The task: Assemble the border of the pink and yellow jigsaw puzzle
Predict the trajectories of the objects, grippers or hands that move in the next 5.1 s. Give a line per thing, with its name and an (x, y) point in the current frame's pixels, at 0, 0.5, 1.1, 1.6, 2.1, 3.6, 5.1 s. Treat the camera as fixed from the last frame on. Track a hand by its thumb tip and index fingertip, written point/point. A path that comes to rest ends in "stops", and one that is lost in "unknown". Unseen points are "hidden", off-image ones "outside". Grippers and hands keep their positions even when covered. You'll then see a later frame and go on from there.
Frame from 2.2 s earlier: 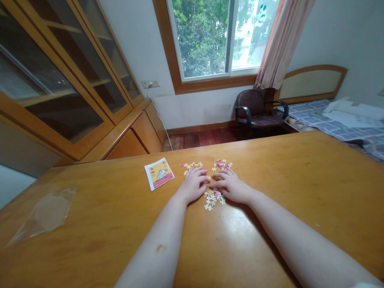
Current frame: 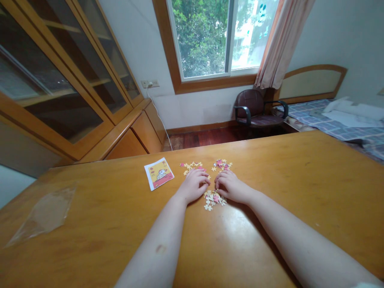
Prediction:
left hand: (207, 185)/(210, 186) (211, 186)/(212, 182) (210, 185)/(210, 186) (198, 176)/(197, 180) (194, 174)/(192, 180) (209, 187)/(212, 173) (204, 185)/(211, 185)
right hand: (218, 190)/(218, 190) (219, 182)/(220, 182) (217, 184)/(215, 184) (222, 180)/(217, 182) (220, 181)/(224, 188) (216, 186)/(212, 172) (217, 182)/(216, 184)

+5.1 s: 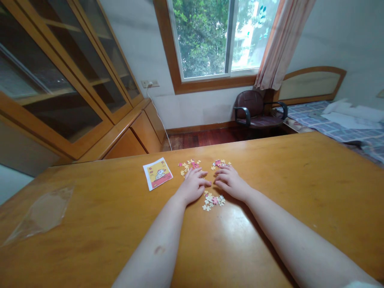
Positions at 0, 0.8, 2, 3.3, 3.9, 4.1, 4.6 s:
pink puzzle piece: (215, 200) (215, 200) (216, 199) (218, 171) stops
left hand: (202, 185)/(210, 186) (204, 184)/(206, 176) unknown
right hand: (215, 183)/(214, 184) (215, 186)/(211, 186) (216, 204)/(214, 199) (220, 180)/(217, 177) (225, 197)/(221, 195) (224, 194)/(223, 193) (224, 183)/(222, 183)

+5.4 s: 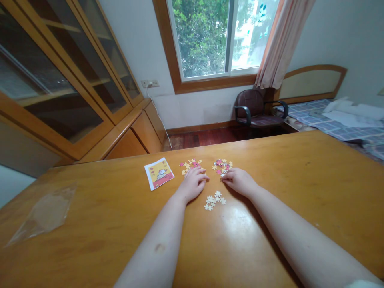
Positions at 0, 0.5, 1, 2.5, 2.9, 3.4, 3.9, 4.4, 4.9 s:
yellow puzzle piece: hidden hidden hidden (213, 179) (213, 179) (213, 179) (212, 179) (205, 177) (205, 177)
right hand: (223, 180)/(222, 182) (225, 180)/(221, 181) (221, 188)/(216, 185) (218, 192)/(215, 188) (218, 191)/(214, 188) (222, 181)/(221, 183) (223, 178)/(222, 176) (225, 201)/(220, 197) (221, 210)/(217, 203)

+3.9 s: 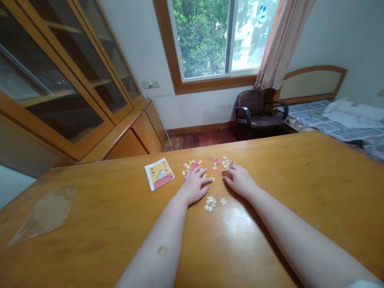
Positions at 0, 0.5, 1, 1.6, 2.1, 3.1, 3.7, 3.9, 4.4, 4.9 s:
bunch of face-down puzzle pieces: (211, 203) (211, 203) (211, 203) (211, 203) (211, 206) (218, 191) stops
white-backed puzzle piece: (223, 202) (222, 202) (220, 204) (226, 172) hidden hidden hidden hidden hidden hidden
left hand: (207, 187)/(213, 181) (202, 179)/(206, 179) unknown
right hand: (224, 178)/(222, 176) (225, 202)/(221, 198) (222, 211)/(217, 204) (226, 177)/(225, 176) (213, 220)/(202, 207) (221, 189)/(220, 187) (218, 188)/(219, 187) (218, 183)/(220, 186) (220, 181)/(219, 183) (222, 193)/(221, 190)

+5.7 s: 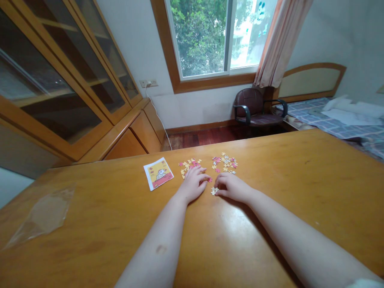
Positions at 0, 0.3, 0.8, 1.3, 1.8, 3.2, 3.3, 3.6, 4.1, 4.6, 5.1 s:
pile of yellow and pink border pieces: (191, 166) (191, 166) (191, 166) (191, 166) (193, 169) (194, 169) (194, 169) (194, 169) (190, 171) (201, 185) (219, 194)
pile of multicolored inner puzzle pieces: (224, 163) (224, 163) (224, 163) (224, 163) (224, 161) (218, 157) stops
left hand: (206, 182)/(210, 180) (205, 181)/(210, 180) (205, 181)/(210, 180) (206, 183)/(210, 182) (200, 176)/(197, 165) (197, 172)/(187, 163) (198, 172)/(188, 163) (197, 171)/(186, 163) (194, 171)/(189, 162) (201, 179)/(200, 170) (216, 189)/(211, 177)
right hand: (215, 194)/(216, 191) (217, 186)/(218, 187) (216, 195)/(216, 195) (218, 185)/(217, 186) (216, 188)/(215, 171) (210, 162)/(214, 152) (210, 162)/(213, 152) (209, 164)/(207, 157) (192, 175)/(191, 160) (199, 178)/(199, 171) (216, 172)/(221, 164)

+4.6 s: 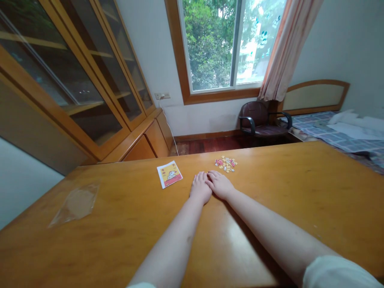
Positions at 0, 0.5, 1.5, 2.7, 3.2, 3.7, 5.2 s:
pile of yellow and pink border pieces: (209, 186) (225, 196) (224, 195) stops
pile of multicolored inner puzzle pieces: (226, 164) (226, 164) (217, 164) stops
left hand: (209, 182)/(207, 175) (223, 192)/(218, 182) (214, 183)/(210, 179) (214, 183)/(210, 179) (212, 182)/(210, 178) (209, 187)/(214, 182) (230, 210)/(213, 191)
right hand: (207, 181)/(207, 175) (223, 177)/(228, 170) (210, 169)/(209, 159) (223, 152)/(221, 149) (236, 168)/(234, 166) (229, 176)/(228, 177) (228, 176)/(228, 178)

